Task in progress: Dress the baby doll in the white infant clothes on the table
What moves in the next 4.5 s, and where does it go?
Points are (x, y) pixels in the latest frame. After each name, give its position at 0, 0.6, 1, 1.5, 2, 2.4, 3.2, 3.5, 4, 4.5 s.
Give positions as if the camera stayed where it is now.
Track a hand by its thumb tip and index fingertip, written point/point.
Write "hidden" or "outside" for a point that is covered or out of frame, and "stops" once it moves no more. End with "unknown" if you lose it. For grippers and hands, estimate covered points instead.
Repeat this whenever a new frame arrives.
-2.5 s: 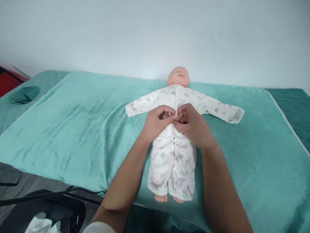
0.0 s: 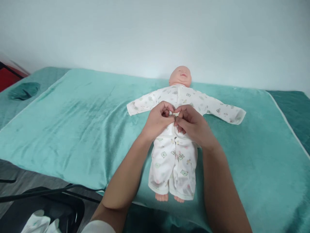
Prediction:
white printed baby shirt: (178, 107) (177, 110) (178, 112) (177, 112) (179, 114) stops
white printed baby pants: (173, 165) (173, 165) (173, 165) (173, 165) (173, 165) (173, 165) (173, 165) (173, 165) (174, 161) (174, 174)
left hand: (172, 119)/(173, 113) (174, 116)/(175, 114) (169, 115)/(175, 119) (156, 105)/(158, 97) (135, 114)/(131, 103) (127, 115)/(128, 101) (129, 124)/(127, 114) (128, 130)/(128, 120) (126, 134)/(127, 123) (126, 133)/(128, 123)
right hand: (178, 121)/(175, 114) (182, 116)/(180, 110) (195, 108)/(196, 104) (196, 102)/(195, 96) (221, 121)/(234, 111) (227, 121)/(235, 113) (219, 138)/(226, 124) (192, 194)/(193, 172) (170, 186)/(169, 182) (175, 209)/(171, 205)

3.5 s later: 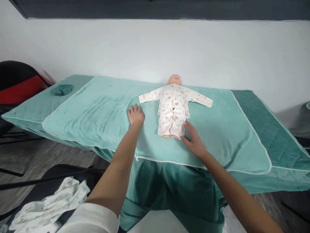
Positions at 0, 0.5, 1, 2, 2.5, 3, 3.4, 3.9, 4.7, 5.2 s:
right hand: (182, 136)/(182, 125) (170, 134)/(169, 133) (172, 136)/(170, 136) (181, 139)/(182, 138) (174, 136)/(171, 131) (171, 134)/(167, 133) (173, 137)/(168, 137) (191, 118)/(192, 113) (229, 121)/(232, 117) (253, 132)/(260, 134)

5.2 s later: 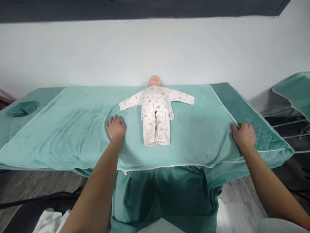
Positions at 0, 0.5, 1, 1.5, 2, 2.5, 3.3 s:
right hand: (232, 123)/(239, 124) (237, 124)/(239, 123) (198, 124)/(199, 118) (223, 136)/(227, 130) (247, 143)/(250, 142) (235, 138)/(241, 131) (188, 113)/(190, 109)

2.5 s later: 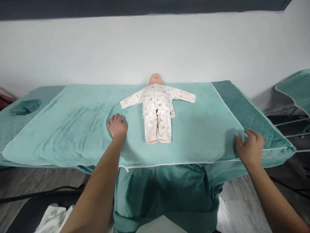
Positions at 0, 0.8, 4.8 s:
white garment with teal prints: (55, 219) (55, 219) (211, 116)
left hand: (122, 121)/(123, 116) (122, 121)/(123, 117) (146, 122)/(150, 117)
right hand: (237, 136)/(243, 129) (190, 111)/(191, 108) (210, 111)/(207, 115)

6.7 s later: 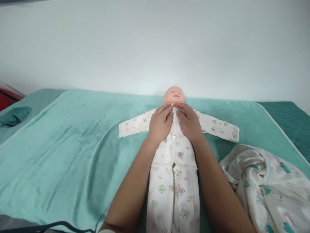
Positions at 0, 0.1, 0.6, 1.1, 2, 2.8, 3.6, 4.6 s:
left hand: (171, 112)/(177, 107) (171, 113)/(177, 106) (171, 113)/(178, 107) (172, 113)/(176, 109) (171, 112)/(178, 108) (171, 113)/(178, 109) (170, 114)/(178, 111) (174, 119)/(175, 122)
right hand: (179, 112)/(174, 107) (179, 112)/(173, 106) (179, 113)/(176, 106) (181, 113)/(177, 107) (182, 114)/(178, 108) (181, 114)/(178, 108) (182, 113)/(179, 109) (179, 109)/(177, 118)

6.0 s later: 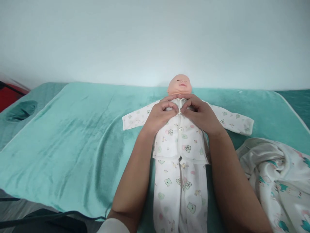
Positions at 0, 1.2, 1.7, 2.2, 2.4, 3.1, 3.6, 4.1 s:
left hand: (176, 112)/(179, 113) (178, 112)/(178, 114) (184, 133)/(186, 130) (182, 131)/(180, 133) (181, 132)/(180, 134) (181, 129)/(187, 126) (181, 128)/(177, 130) (185, 131)/(178, 132)
right hand: (182, 111)/(184, 112) (187, 106)/(185, 112) (187, 129)/(188, 125) (186, 130)/(187, 133) (186, 130)/(186, 132) (188, 128)/(190, 127) (190, 125)/(191, 129) (203, 122)/(204, 116)

